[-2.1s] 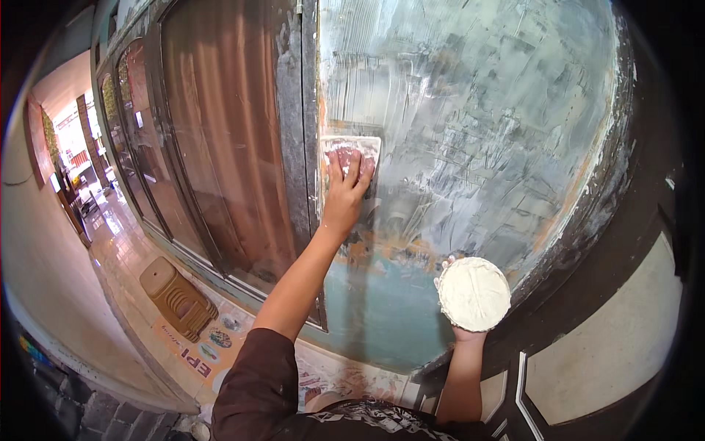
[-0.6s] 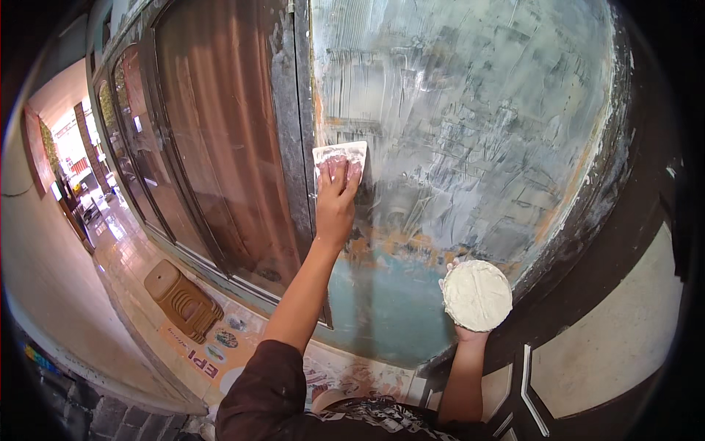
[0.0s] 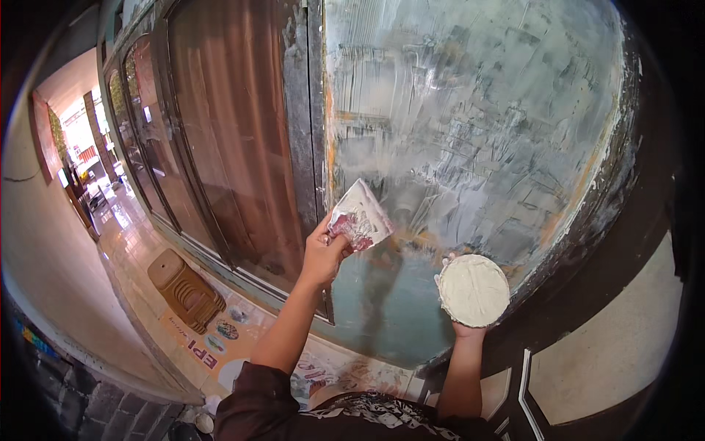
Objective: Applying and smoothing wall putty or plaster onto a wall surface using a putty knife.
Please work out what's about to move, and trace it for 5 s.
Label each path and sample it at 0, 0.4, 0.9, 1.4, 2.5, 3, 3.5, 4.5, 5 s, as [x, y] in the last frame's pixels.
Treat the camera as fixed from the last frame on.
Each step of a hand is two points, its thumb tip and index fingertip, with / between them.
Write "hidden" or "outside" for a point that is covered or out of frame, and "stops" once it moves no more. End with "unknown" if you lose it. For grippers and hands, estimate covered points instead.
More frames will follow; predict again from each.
red plastic putty scraper: [359, 218] [334, 8] outside hidden outside outside [456, 246] [432, 308] [420, 299]
round tub of white putty: [474, 290] [484, 297] [486, 299] [482, 305] [516, 297] [500, 314] [475, 306] [442, 310] [435, 304]
left hand: [346, 236]/[341, 209] [319, 39]/[320, 12] outside outside outside outside [428, 276]/[447, 264] [405, 329]/[429, 322] [394, 318]/[416, 314]
right hand: [497, 279]/[470, 258] [505, 288]/[482, 265] [511, 293]/[491, 266] [511, 303]/[489, 272] [545, 310]/[524, 266] [527, 321]/[506, 282] [483, 295]/[470, 275] [457, 296]/[430, 277] [450, 286]/[424, 268]

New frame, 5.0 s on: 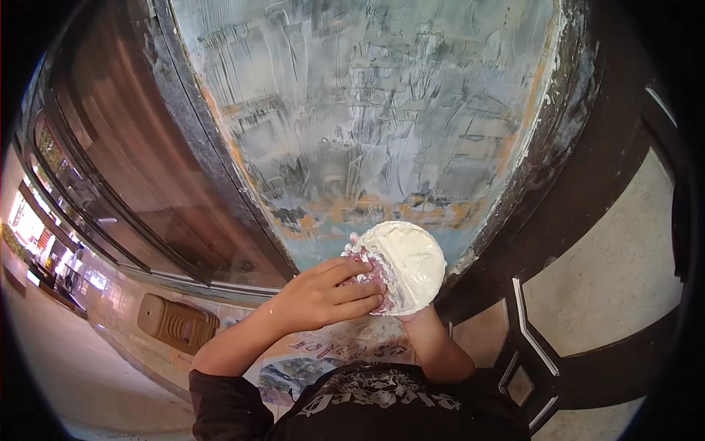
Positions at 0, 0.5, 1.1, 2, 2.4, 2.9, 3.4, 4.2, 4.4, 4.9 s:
red plastic putty scraper: [377, 278] [363, 268] [366, 256] hidden hidden hidden hidden hidden hidden hidden
round tub of white putty: [400, 268] [389, 263] [386, 259] [407, 264] [414, 265] [408, 265] stops
left hand: [356, 306]/[377, 295] [345, 295]/[366, 284] [342, 284]/[359, 271] unknown
right hand: [410, 245]/[376, 234] [401, 242]/[368, 231] [398, 238]/[367, 227] [427, 239]/[391, 226] [436, 242]/[400, 227] [431, 243]/[396, 228] [431, 244]/[397, 229] [432, 247]/[396, 233] [433, 247]/[399, 233] [426, 244]/[392, 232]

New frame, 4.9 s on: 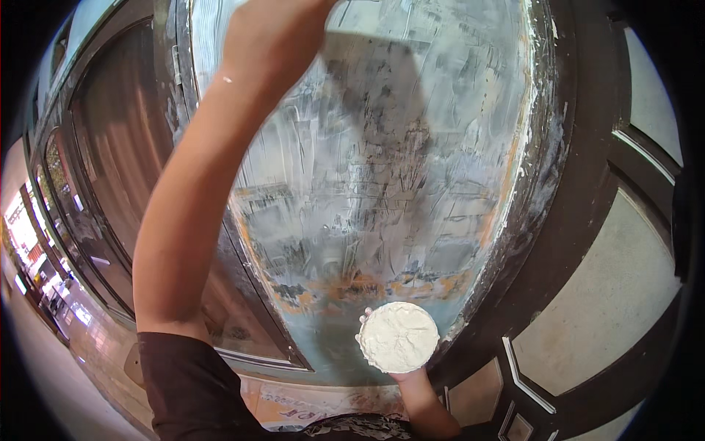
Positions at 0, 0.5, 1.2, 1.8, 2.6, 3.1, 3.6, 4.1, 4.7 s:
red plastic putty scraper: hidden [349, 24] [332, 38] [341, 60] [333, 1] [343, 38] [340, 105] [341, 96] [344, 87]
round tub of white putty: [399, 337] [394, 337] [393, 342] [396, 340] [400, 338] [398, 334] [407, 343] [426, 336] [420, 351]
left hand: [310, 2]/outside [306, 30]/[331, 19] [307, 29]/[324, 15] [305, 40]/[317, 36] [340, 27]/[353, 1] [360, 71]/[360, 62] [354, 141]/[358, 126] [322, 13]/outside [361, 118]/[365, 87]

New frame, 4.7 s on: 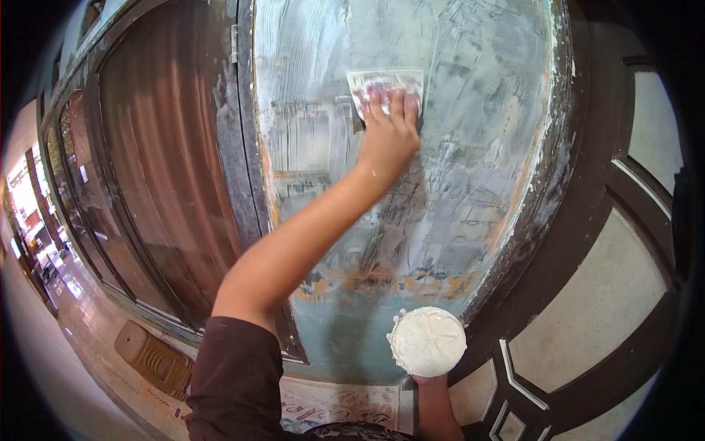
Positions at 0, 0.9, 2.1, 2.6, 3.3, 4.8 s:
red plastic putty scraper: [386, 95] [383, 95] [438, 62] [433, 168] [368, 87] outside
round tub of white putty: [427, 342] [441, 351] [447, 356] [453, 359] [445, 355] [441, 348]
left hand: [397, 124]/[404, 98] [392, 126]/[398, 100] [447, 92]/[455, 76] [434, 191]/[445, 168] [374, 120]/[388, 91] [398, 17]/outside
right hand: [460, 330]/[421, 310] [470, 341]/[437, 318] [468, 343]/[442, 328] [471, 346]/[448, 332] [463, 343]/[438, 329] [463, 339]/[437, 324]

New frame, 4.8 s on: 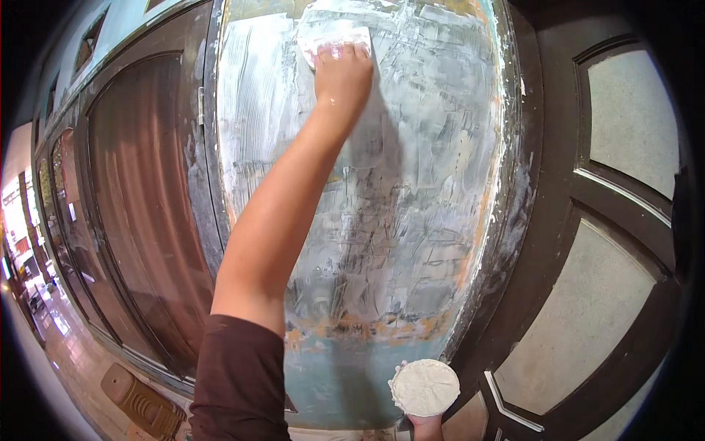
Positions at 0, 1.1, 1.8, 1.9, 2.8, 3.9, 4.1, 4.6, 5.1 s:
red plastic putty scraper: [336, 49] [344, 227] [352, 410] [349, 414] [344, 418] [333, 438] [322, 428] [305, 384] [302, 369]
round tub of white putty: [424, 387] [414, 400] [359, 397] [356, 400] [340, 402] [321, 421] [304, 416] [282, 378] [279, 383]
left hand: [350, 67]/[354, 49] [347, 259]/[355, 234] [352, 432]/[368, 411] [348, 437]/[362, 416] [285, 388]/[310, 397] [281, 409]/[305, 399] [273, 403]/[300, 393] [236, 368]/[276, 350] [237, 376]/[268, 354]
right hand: [446, 376]/[417, 363] [435, 385]/[405, 373] [377, 382]/[349, 371] [372, 384]/[343, 374] [354, 390]/[327, 386] [350, 399]/[344, 396] [356, 392]/[365, 381] [344, 374]/[338, 376] [318, 375]/[317, 374]

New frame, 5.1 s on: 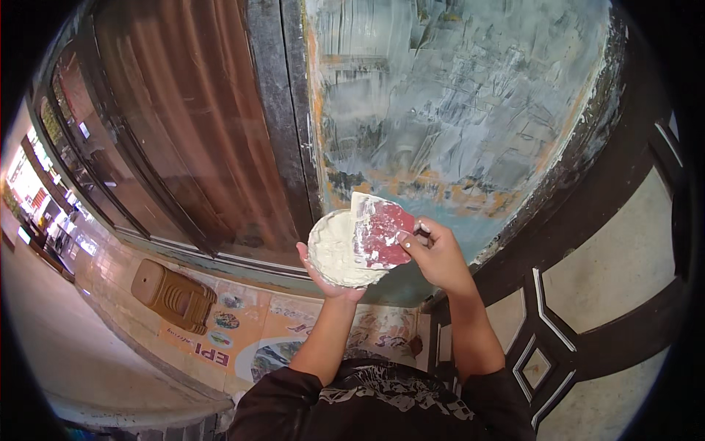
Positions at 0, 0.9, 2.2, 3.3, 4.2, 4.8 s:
red plastic putty scraper: [381, 232] [389, 274] [463, 85] [473, 74] outside [409, 47]
round tub of white putty: [347, 249] [362, 266] [383, 242] [388, 240] [384, 240] [384, 246]
left hand: [297, 244]/[336, 214] [309, 252]/[356, 226] [334, 229]/[383, 203] [344, 226]/[385, 204] [340, 227]/[383, 207] [340, 232]/[385, 211]
right hand: [400, 239]/[398, 238] [394, 296]/[381, 289] [479, 73]/[476, 67] [490, 57]/[489, 56] unknown

